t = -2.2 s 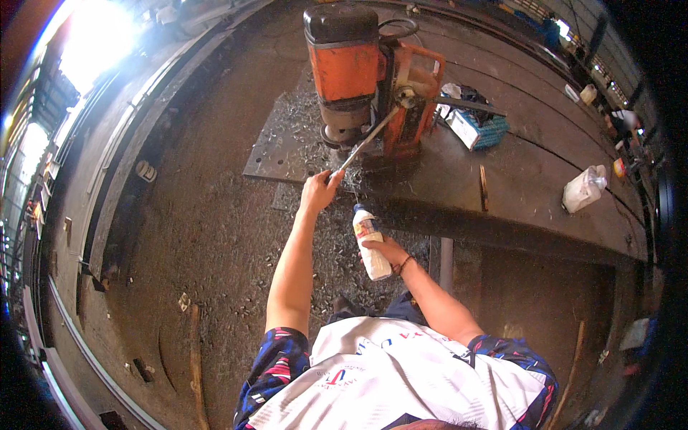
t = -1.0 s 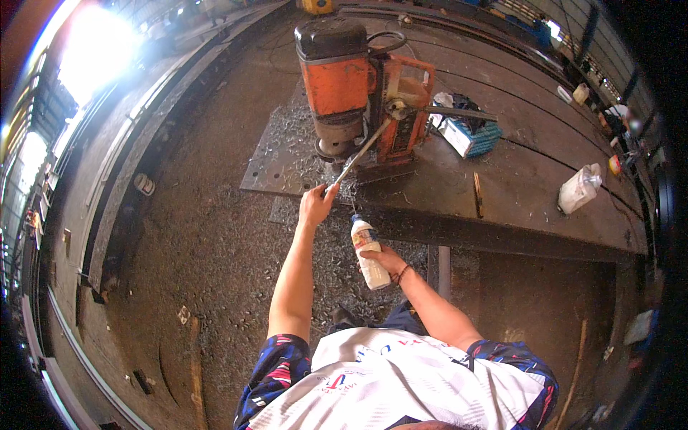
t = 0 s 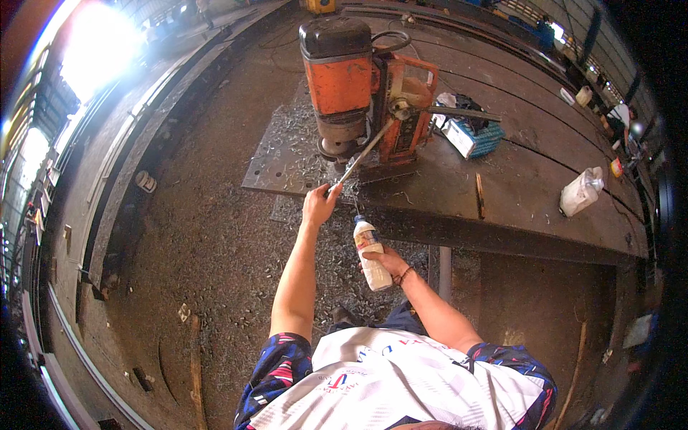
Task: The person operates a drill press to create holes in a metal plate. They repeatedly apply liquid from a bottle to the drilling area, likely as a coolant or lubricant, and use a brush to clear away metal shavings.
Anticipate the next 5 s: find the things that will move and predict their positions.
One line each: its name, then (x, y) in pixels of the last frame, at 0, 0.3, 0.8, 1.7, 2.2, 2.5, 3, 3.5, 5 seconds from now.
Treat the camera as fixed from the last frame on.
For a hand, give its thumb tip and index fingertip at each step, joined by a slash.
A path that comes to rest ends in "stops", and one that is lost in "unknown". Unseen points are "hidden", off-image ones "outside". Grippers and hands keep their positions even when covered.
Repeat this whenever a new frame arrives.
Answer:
metal drill press feed handle: (365, 152) (365, 152) (364, 152) (366, 155) (368, 154) (370, 154) (369, 154) (370, 155) (355, 119)
left hand: (340, 187)/(328, 188) (340, 187)/(329, 188) (340, 186)/(330, 192) (343, 187)/(334, 192) (343, 188)/(333, 192) (347, 188)/(335, 192) (345, 188)/(335, 194) (346, 189)/(335, 192) (328, 128)/(286, 133)

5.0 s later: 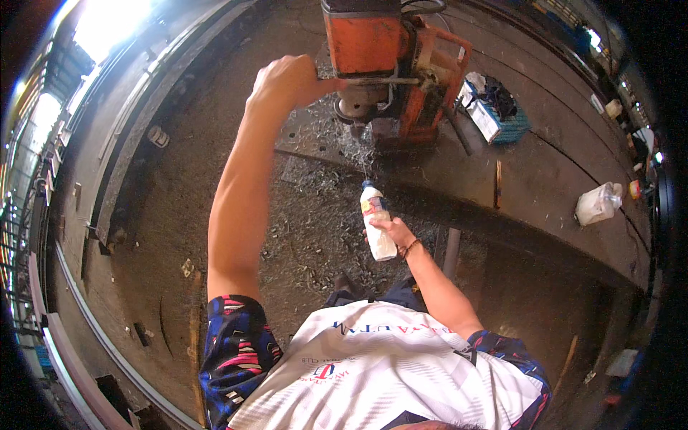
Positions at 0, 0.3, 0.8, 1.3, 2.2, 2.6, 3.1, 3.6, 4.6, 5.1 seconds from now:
plastic bottle of white coolant with blue cap: (377, 223) (377, 221) (377, 224) (368, 225) (395, 204) (397, 204) (392, 205) (390, 207) stops
metal drill press feed handle: (376, 81) (378, 103) (377, 120) (372, 122) (359, 127) (359, 129) (365, 128) stops
left hand: (346, 86)/(302, 88) (336, 128)/(310, 139) (353, 153)/(343, 166) (356, 158)/(339, 165) (338, 173)/(330, 165) (339, 174)/(330, 168) (344, 174)/(334, 165) stops
right hand: (372, 222)/(370, 224) (370, 221)/(367, 220) (371, 228)/(370, 218) (361, 226)/(361, 220) (388, 204)/(386, 206) (390, 204)/(388, 205) (384, 204)/(382, 204) (383, 205)/(381, 207) (380, 209)/(379, 207) (381, 211)/(379, 211)

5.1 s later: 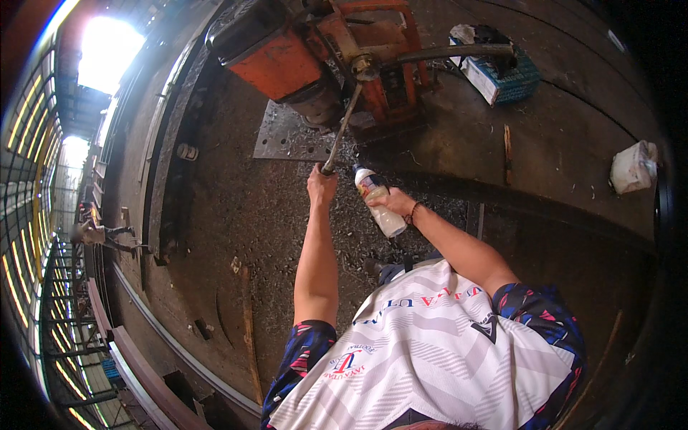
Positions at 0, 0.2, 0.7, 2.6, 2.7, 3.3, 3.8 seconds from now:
plastic bottle of white coolant with blue cap: (380, 201) (380, 200) (381, 200) (384, 201) (384, 201) (381, 200) (417, 199)
metal drill press feed handle: (345, 124) (345, 123) (345, 123) (353, 123) (353, 123) (352, 124) (362, 123)
left hand: (334, 172)/(325, 166) (334, 172)/(325, 166) (335, 172)/(326, 165) (344, 172)/(334, 166) (344, 172)/(334, 166) (344, 173)/(334, 167) (363, 172)/(356, 171)
right hand: (369, 204)/(371, 202) (369, 203)/(371, 202) (370, 203)/(372, 201) (375, 202)/(376, 203) (375, 202)/(376, 203) (374, 204)/(376, 203) (413, 205)/(413, 196)

